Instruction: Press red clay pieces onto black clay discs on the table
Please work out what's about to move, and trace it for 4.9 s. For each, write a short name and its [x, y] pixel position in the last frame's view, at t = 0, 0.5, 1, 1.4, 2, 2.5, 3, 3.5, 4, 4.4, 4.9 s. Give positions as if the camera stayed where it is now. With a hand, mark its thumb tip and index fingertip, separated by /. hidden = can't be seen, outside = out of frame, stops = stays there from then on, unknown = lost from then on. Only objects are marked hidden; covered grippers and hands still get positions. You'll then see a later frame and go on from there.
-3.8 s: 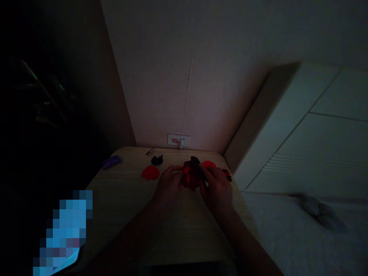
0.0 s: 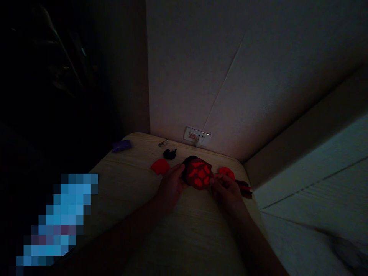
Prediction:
black clay disc: [190, 165] [191, 165] [193, 165] [198, 171] [202, 173] [202, 178] [202, 181] stops
red-spotted clay disc: [199, 174] [198, 175] [199, 175] [201, 185] [203, 188] [202, 196] [201, 201] stops
left hand: [187, 165]/[186, 167] [187, 165]/[190, 167] [199, 175]/[197, 167] [201, 180]/[200, 175] [204, 188]/[202, 184] [202, 183]/[203, 181] [202, 184]/[201, 184] stops
right hand: [210, 179]/[212, 179] [209, 180]/[211, 180] [210, 179]/[211, 179] [212, 178]/[212, 171] [208, 179]/[207, 180] [207, 181]/[206, 183] [205, 184]/[205, 186] stops

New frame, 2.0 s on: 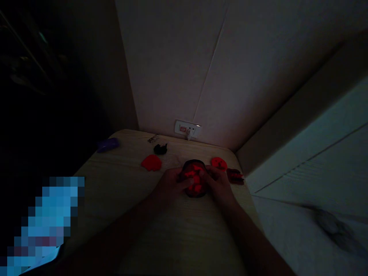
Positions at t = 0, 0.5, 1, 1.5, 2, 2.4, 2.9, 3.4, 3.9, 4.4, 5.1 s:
black clay disc: [194, 166] [194, 170] [194, 174] [195, 175] [196, 175] stops
red-spotted clay disc: [195, 180] [194, 188] [194, 193] stops
left hand: [196, 180]/[194, 176] [194, 175]/[195, 173] [194, 177]/[193, 176] [195, 177]/[194, 178] [197, 177]/[196, 178] [195, 175]/[194, 176] stops

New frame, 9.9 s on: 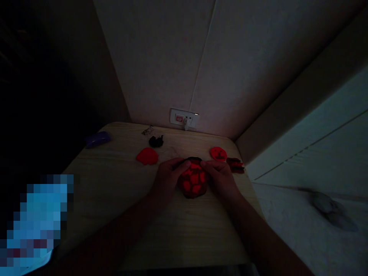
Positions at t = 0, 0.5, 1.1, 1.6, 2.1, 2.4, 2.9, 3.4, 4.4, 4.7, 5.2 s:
left hand: [192, 161]/[192, 161] [196, 166]/[194, 163] [197, 168]/[194, 163] [194, 165]/[195, 161] [194, 164]/[192, 161] [195, 164]/[193, 160] [196, 167]/[195, 163] [192, 161]/[193, 159] [196, 167]/[195, 162] [195, 165]/[195, 162] [192, 161]/[193, 161]
right hand: [201, 163]/[199, 169] [197, 167]/[198, 168] [195, 171]/[196, 166] [198, 166]/[198, 167] [202, 163]/[201, 167] [200, 165]/[199, 165] [194, 170]/[196, 167] [201, 163]/[200, 166] [196, 168]/[197, 166] [196, 168]/[197, 167] [202, 161]/[201, 169]

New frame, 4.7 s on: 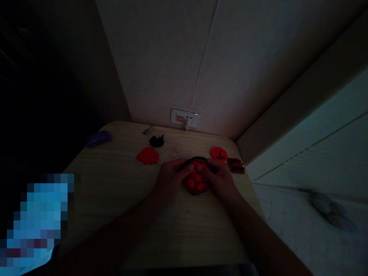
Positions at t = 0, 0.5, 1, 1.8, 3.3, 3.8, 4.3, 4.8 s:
left hand: [195, 165]/[196, 162] [193, 161]/[193, 161] [191, 159]/[191, 160] [197, 166]/[196, 163] [190, 159]/[190, 161] [196, 165]/[194, 164] [196, 165]/[196, 165] [192, 161]/[193, 163]
right hand: [197, 168]/[198, 167] [203, 161]/[202, 169] [203, 161]/[201, 168] [197, 166]/[198, 167] [205, 159]/[202, 166] [200, 164]/[198, 163] [197, 166]/[198, 164] [204, 161]/[202, 165]

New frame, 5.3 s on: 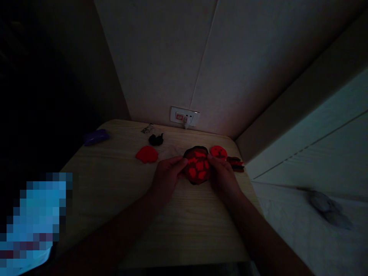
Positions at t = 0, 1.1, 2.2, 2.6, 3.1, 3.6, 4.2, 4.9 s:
left hand: [191, 159]/[190, 162] [197, 165]/[194, 160] [198, 165]/[195, 160] [198, 166]/[196, 163] [193, 160]/[194, 160] [189, 156]/[191, 159] [198, 167]/[195, 162] [193, 162]/[192, 161]
right hand: [207, 156]/[206, 163] [200, 162]/[200, 164] [199, 163]/[199, 165] [199, 163]/[198, 161] [205, 158]/[200, 164] [208, 155]/[204, 166] [197, 166]/[199, 168] [204, 159]/[201, 162]

